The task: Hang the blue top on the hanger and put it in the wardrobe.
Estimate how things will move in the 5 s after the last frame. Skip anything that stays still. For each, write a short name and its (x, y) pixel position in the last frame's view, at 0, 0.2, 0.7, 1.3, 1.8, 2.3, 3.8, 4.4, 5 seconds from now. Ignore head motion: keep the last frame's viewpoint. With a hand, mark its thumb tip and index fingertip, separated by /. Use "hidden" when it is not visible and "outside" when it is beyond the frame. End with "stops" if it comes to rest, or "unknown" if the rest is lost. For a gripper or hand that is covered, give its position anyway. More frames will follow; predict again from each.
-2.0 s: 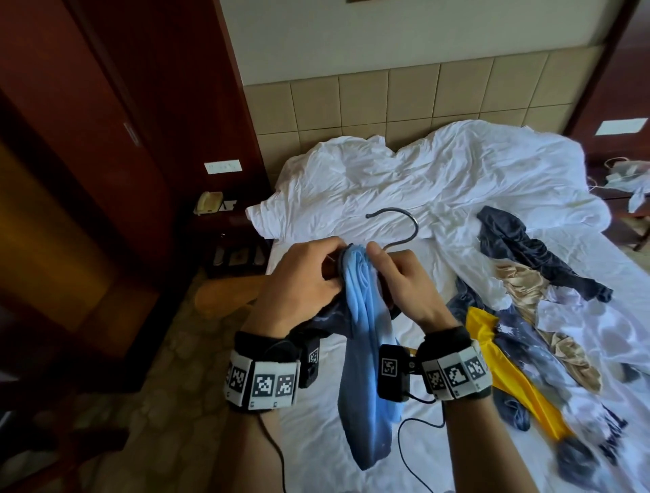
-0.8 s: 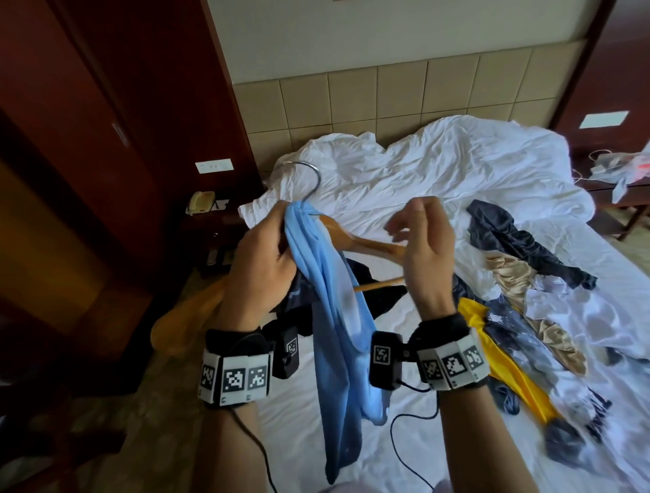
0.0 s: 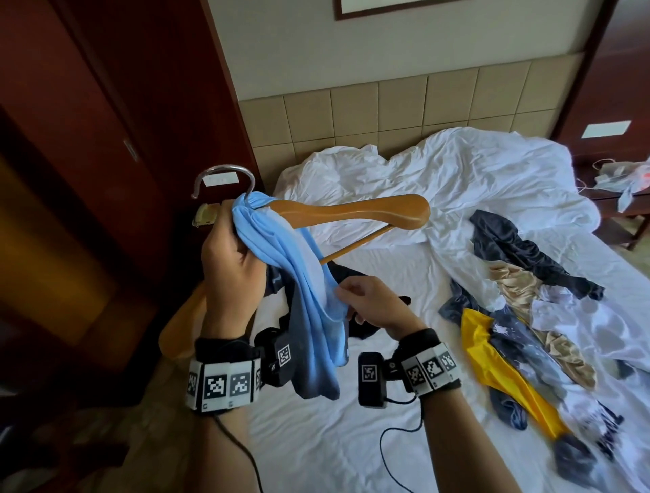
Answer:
light blue T-shirt: (310, 300) (317, 304) (335, 316) (323, 311) (324, 317) (336, 322) (325, 322) (330, 346) (327, 329)
wooden hanger: (284, 213) (274, 215) (272, 234) (284, 237) (291, 238) (315, 247) (285, 236) (304, 254) (303, 246)
left hand: (260, 229)/(255, 207) (248, 231)/(245, 212) (254, 243)/(255, 223) (265, 245)/(268, 222) (268, 246)/(270, 222) (287, 252)/(290, 238) (256, 251)/(251, 231) (278, 259)/(276, 237) (282, 251)/(283, 232)
right hand: (339, 290)/(338, 300) (363, 264)/(358, 273) (428, 234)/(422, 255) (415, 243)/(424, 270) (411, 249)/(426, 272) (404, 252)/(411, 268) (366, 245)/(359, 226) (346, 252)/(332, 245) (356, 271)/(361, 263)

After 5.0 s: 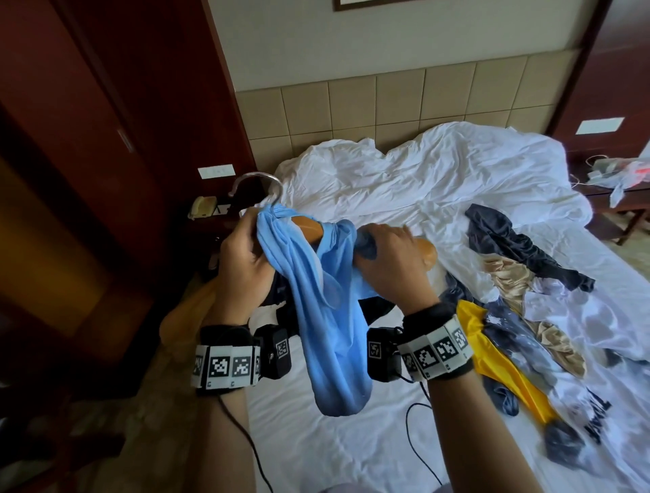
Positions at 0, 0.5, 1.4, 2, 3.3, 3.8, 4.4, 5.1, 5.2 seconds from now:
light blue T-shirt: (327, 310) (326, 307) (344, 316) (352, 291) (330, 322) (310, 338) (297, 323) stops
wooden hanger: (305, 228) (310, 224) (342, 228) (378, 234) (350, 239) (302, 221) (263, 227) (237, 222) (255, 225)
left hand: (284, 233)/(285, 213) (296, 236)/(297, 220) (322, 234)/(335, 229) (312, 213)/(322, 221) (305, 230)/(296, 277) (223, 222)/(248, 240) (189, 229)/(220, 246) (161, 229)/(202, 250) (179, 227)/(216, 242)
right hand: (355, 255)/(360, 248) (346, 240)/(333, 212) (350, 210)/(338, 222) (370, 207)/(377, 239) (370, 207)/(379, 249) (358, 221)/(374, 249) (413, 223)/(418, 264) (437, 234)/(413, 251) (411, 221)/(398, 231)

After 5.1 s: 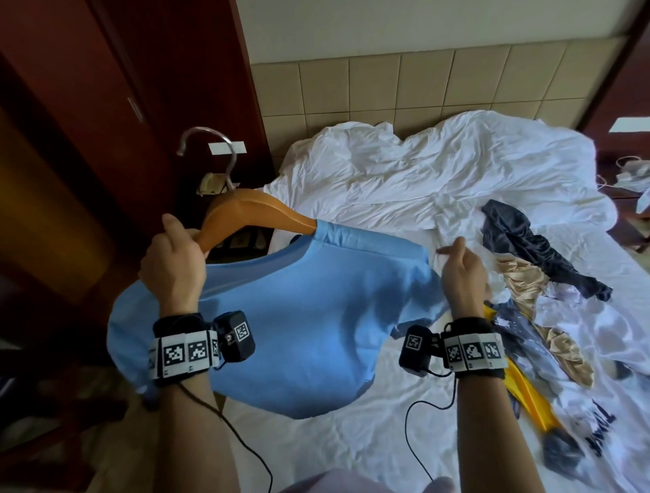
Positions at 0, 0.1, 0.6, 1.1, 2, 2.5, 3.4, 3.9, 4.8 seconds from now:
light blue T-shirt: (300, 320) (300, 321) (330, 327) (331, 329) (339, 330) (342, 328) (314, 341) (262, 364) outside
wooden hanger: (247, 208) (266, 213) (330, 224) (302, 224) (360, 237) (358, 240) (305, 236) (274, 241) outside
left hand: (165, 212)/(208, 236) (184, 211)/(223, 229) (297, 196)/(295, 244) (260, 194)/(268, 245) (282, 236)/(280, 268) (340, 246)/(335, 253) (303, 248)/(275, 243) (280, 255)/(260, 249) outside
right hand: (460, 236)/(431, 251) (434, 220)/(418, 229) (342, 247)/(375, 256) (376, 271)/(402, 269) (364, 221)/(372, 239) (356, 228)/(366, 245) (385, 235)/(382, 258) (259, 203)/(267, 233) outside

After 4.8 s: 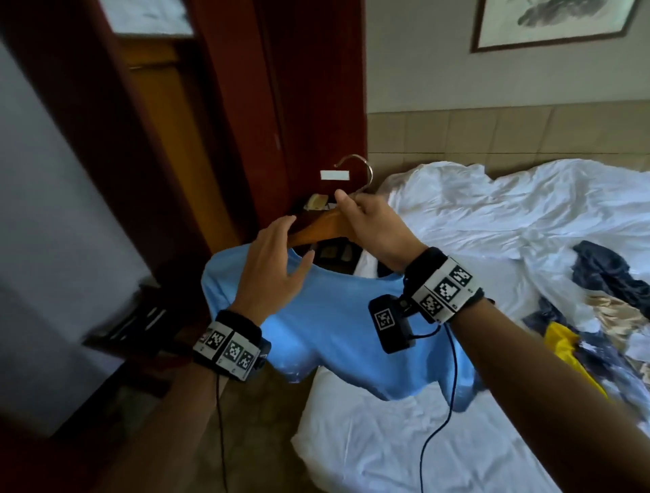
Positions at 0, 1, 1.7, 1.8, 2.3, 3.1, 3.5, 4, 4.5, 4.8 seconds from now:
light blue T-shirt: (335, 325) outside hidden hidden hidden hidden hidden hidden hidden hidden
left hand: (310, 254)/(293, 222) outside unknown

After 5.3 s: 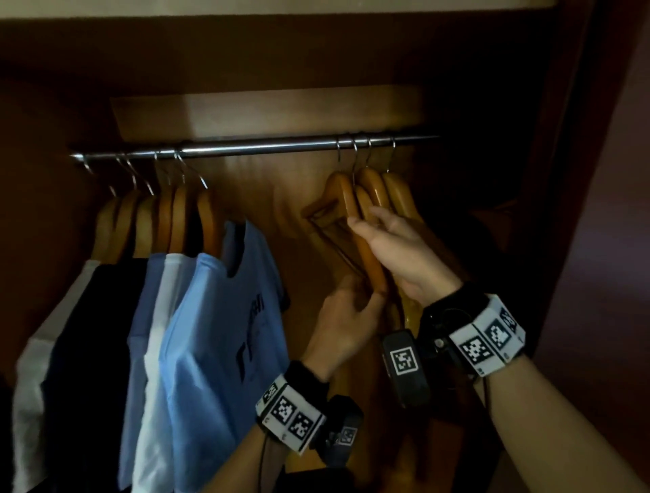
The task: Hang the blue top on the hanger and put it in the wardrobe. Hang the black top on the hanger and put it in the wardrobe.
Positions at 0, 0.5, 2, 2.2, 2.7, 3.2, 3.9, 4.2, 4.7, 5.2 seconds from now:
wooden hanger: (347, 208) (333, 211) (382, 249) (408, 259) outside hidden hidden hidden hidden hidden
left hand: (383, 284)/(377, 292) (373, 285)/(375, 295) (333, 317)/(312, 278) (337, 338)/(271, 282) outside unknown
right hand: (352, 217)/(364, 205) (343, 223)/(350, 215) (400, 223)/(397, 246) (461, 236)/(450, 272) unknown

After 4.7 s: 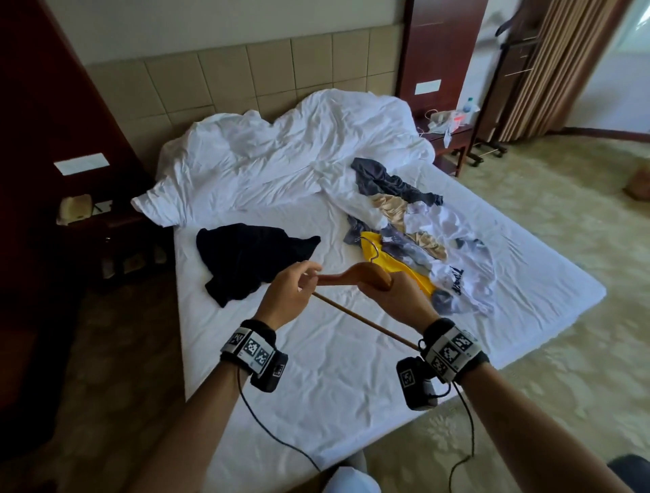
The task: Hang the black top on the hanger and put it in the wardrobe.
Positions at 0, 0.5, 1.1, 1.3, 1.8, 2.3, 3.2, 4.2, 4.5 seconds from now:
wooden hanger: (364, 276) (355, 262) (328, 259) (319, 257) (315, 260) (317, 260) (322, 259) (378, 246) (377, 199)
black top: (252, 258) (252, 258) (252, 258) (252, 258) (252, 258) (255, 253) (259, 250) (311, 268) (328, 246)
left hand: (315, 278)/(322, 271) (299, 280)/(302, 283) (270, 298)/(268, 300) (265, 297)/(262, 296) (258, 293)/(258, 286) (261, 288)/(264, 290) (272, 274)/(270, 268) (312, 225)/(308, 222) (328, 185)/(326, 178)
right hand: (364, 285)/(381, 300) (355, 265)/(364, 273) (311, 260)/(319, 260) (304, 259)/(309, 259) (299, 261)/(304, 262) (301, 261)/(306, 261) (306, 261)/(312, 260) (364, 244)/(371, 254) (359, 195)/(366, 205)

